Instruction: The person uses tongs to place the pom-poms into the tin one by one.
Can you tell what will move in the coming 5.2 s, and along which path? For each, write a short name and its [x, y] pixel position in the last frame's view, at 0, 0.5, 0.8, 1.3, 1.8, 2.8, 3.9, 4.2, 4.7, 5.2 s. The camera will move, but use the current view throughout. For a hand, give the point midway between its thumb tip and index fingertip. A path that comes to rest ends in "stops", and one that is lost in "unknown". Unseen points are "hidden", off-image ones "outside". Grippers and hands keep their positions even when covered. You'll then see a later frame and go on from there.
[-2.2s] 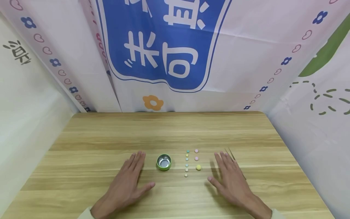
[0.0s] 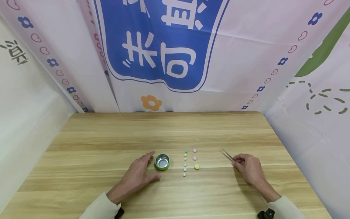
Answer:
metal tweezers: [231, 159] [229, 159] [226, 159] [219, 162] [216, 163] [215, 163] [208, 160] [208, 160] [201, 161] [182, 161]
pink pom-pom: [195, 158] [195, 158] [195, 158] [195, 158] [195, 158] [195, 158] [195, 158] [195, 158] [187, 159] [167, 160]
right hand: [228, 161] [226, 160] [223, 160] [216, 163] [213, 164] [211, 163] [205, 161] [205, 162] [198, 162] [180, 162]

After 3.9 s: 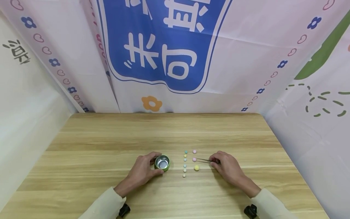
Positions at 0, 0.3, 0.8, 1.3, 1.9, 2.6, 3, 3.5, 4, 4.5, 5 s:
metal tweezers: [208, 161] [208, 161] [201, 162] [182, 162] [178, 164] [191, 162] [203, 165] [209, 167] stops
pink pom-pom: [195, 159] [195, 159] [187, 159] [168, 160] [164, 164] stops
right hand: [205, 162] [205, 163] [198, 163] [180, 163] [176, 165] [189, 164] [199, 166] [205, 169] stops

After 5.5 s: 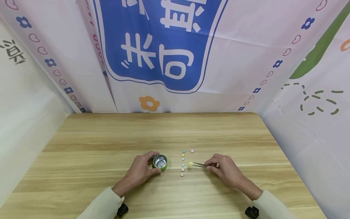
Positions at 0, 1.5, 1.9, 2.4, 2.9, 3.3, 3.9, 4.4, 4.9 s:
metal tweezers: [204, 165] [175, 163] [175, 162] [184, 159] [199, 156] [205, 154] [205, 154] [205, 155] [200, 156]
large yellow pom-pom: [190, 164] [161, 161] [160, 166] stops
right hand: [201, 167] [171, 163] [171, 163] [180, 161] [195, 157] [201, 155] [200, 156] [200, 156] [196, 157]

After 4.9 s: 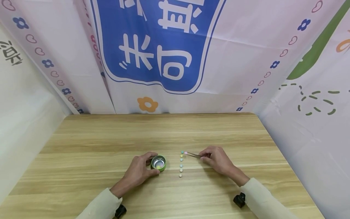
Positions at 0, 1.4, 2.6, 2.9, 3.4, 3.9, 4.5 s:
metal tweezers: [198, 156] [175, 163] [186, 160] [189, 158] [193, 155] stops
pink pom-pom: [185, 153] [161, 162] [157, 161] stops
right hand: [195, 158] [171, 164] [183, 160] [186, 159] [188, 158] stops

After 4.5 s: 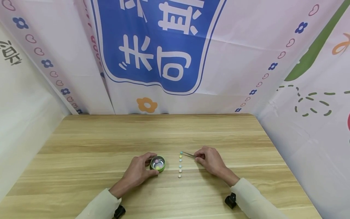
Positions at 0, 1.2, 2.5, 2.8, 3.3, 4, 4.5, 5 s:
metal tweezers: [194, 156] [194, 157] [194, 156] [192, 156] [190, 156] [182, 160] [178, 162] [176, 163]
small teal pom-pom: [182, 153] [181, 154] [181, 153] [179, 153] [177, 153] [169, 157] [165, 158] [162, 160]
right hand: [190, 158] [190, 158] [190, 158] [188, 158] [186, 158] [180, 161] [176, 164] [174, 165]

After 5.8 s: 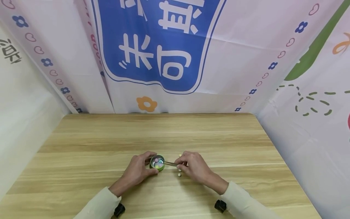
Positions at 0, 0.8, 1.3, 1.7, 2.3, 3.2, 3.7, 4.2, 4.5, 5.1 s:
metal tweezers: [173, 164] [177, 163] [184, 161] [188, 160] [192, 158] [192, 158] [192, 158] [192, 158] [192, 158] [186, 159]
small yellow pom-pom: [180, 155] [180, 155] [180, 155] [180, 155] [180, 155] [180, 155] [180, 156] [180, 155] [180, 155] [173, 156]
right hand: [172, 166] [175, 165] [181, 163] [185, 161] [189, 160] [189, 160] [188, 160] [188, 160] [188, 160] [183, 161]

